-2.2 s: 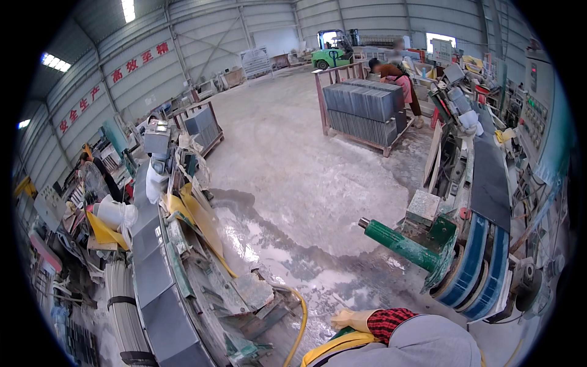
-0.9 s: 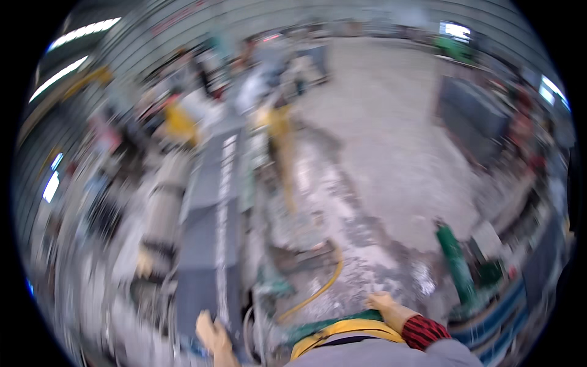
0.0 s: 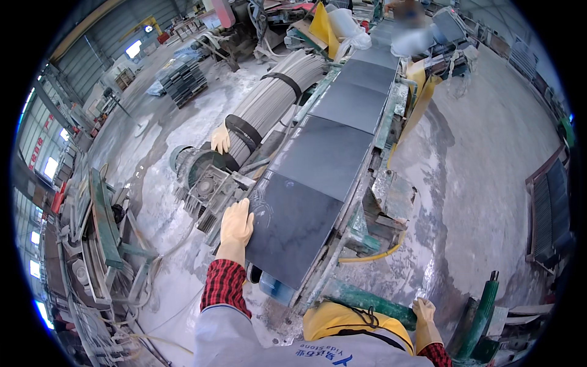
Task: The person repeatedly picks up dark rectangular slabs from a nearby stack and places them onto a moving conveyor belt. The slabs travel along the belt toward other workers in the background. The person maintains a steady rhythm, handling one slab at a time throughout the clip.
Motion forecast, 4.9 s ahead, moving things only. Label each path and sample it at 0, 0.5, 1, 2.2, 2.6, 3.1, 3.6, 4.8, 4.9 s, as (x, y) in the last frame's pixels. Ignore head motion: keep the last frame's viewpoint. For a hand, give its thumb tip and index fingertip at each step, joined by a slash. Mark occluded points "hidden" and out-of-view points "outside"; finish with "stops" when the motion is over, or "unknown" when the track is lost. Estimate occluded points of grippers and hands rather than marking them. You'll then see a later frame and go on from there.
dark square stone slab: (288, 228) (288, 228) (271, 227) (470, 302) outside outside outside outside outside
left hand: (252, 216)/(247, 203) (237, 269)/(229, 261) (236, 247)/(243, 240) (463, 307)/(462, 300) (488, 366)/(485, 364) outside outside (483, 364)/(477, 364) (481, 351)/(475, 351)
right hand: (419, 298)/(417, 297) (412, 294)/(409, 294) (411, 294)/(409, 294) (475, 340)/(473, 327) outside outside outside outside outside

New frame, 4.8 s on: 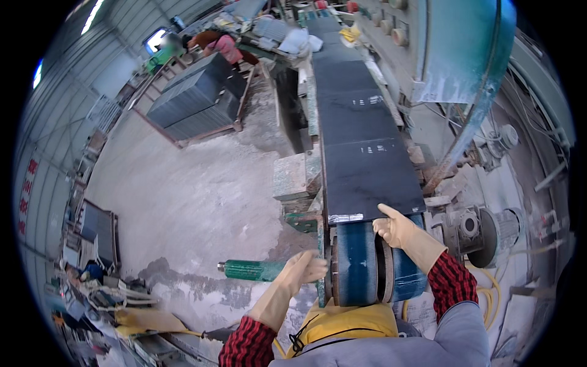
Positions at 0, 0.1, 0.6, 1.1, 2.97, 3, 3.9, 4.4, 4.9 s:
dark square stone slab: (371, 177) (367, 178) (359, 177) hidden hidden hidden hidden hidden hidden
left hand: (310, 254)/(317, 256) (291, 278)/(298, 278) (272, 353)/(278, 348) outside outside outside outside outside outside
right hand: (381, 211)/(375, 223) (385, 200)/(376, 210) (309, 243)/(299, 245) (254, 340)/(255, 344) (270, 352)/(269, 345) (270, 352)/(269, 345) (275, 349)/(272, 342) (270, 349)/(271, 343) (270, 349)/(274, 344)

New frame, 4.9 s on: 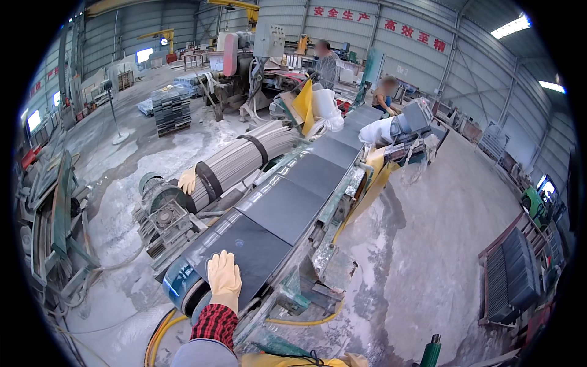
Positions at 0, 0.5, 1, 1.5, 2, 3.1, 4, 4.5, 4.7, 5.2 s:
left hand: (236, 266)/(233, 257) (235, 269)/(230, 257) (232, 272)/(227, 260) (230, 274)/(225, 262) (228, 276)/(223, 264) (223, 281)/(218, 268) (218, 285)/(214, 273) (188, 279)/(184, 266) (196, 261)/(192, 248) (175, 274)/(174, 262)

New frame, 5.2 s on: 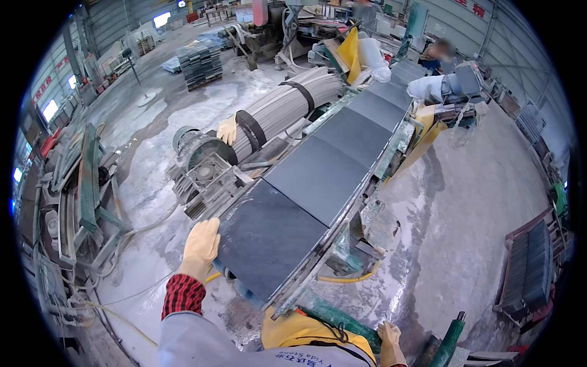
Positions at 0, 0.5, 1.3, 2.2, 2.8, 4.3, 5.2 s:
dark square stone slab: (268, 237) (270, 242) (384, 313) hidden hidden hidden hidden
left hand: (218, 236)/(217, 222) (227, 263)/(235, 261) (238, 284)/(253, 262) outside outside outside (374, 313)/(369, 307)
right hand: (385, 322)/(385, 322) (383, 320)/(380, 320) (392, 328)/(387, 323) outside outside outside outside

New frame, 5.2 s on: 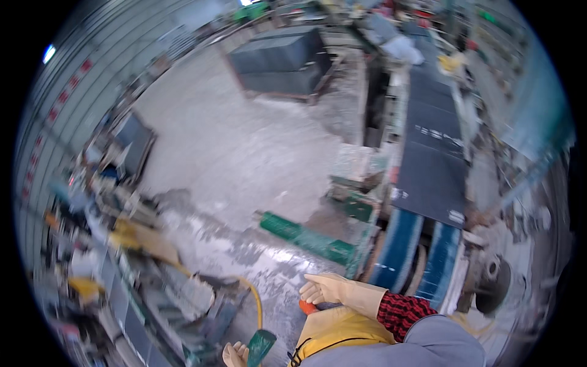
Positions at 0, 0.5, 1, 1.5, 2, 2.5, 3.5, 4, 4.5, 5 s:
left hand: (229, 345)/(231, 341) outside (173, 361)/(166, 356) (164, 348)/(157, 344) outside outside outside outside outside outside
right hand: (309, 273)/(305, 290) (268, 297)/(267, 310) (234, 320)/(237, 324) (242, 311)/(245, 315) (253, 315)/(257, 318) (256, 314)/(258, 318) (265, 310)/(268, 313) stops

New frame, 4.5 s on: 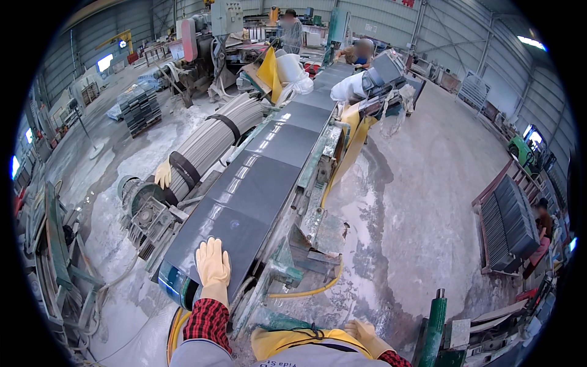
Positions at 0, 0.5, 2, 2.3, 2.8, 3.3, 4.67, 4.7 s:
dark grey square stone slab: (218, 244) (218, 244) (218, 244) (218, 244) (218, 244) (218, 244) (195, 266) (192, 268)
left hand: (225, 254)/(218, 241) (222, 258)/(215, 244) (218, 265)/(211, 252) (218, 266)/(211, 253) (209, 273)/(204, 260) (189, 246)/(183, 235) (168, 286)/(180, 270) (165, 289)/(177, 272)

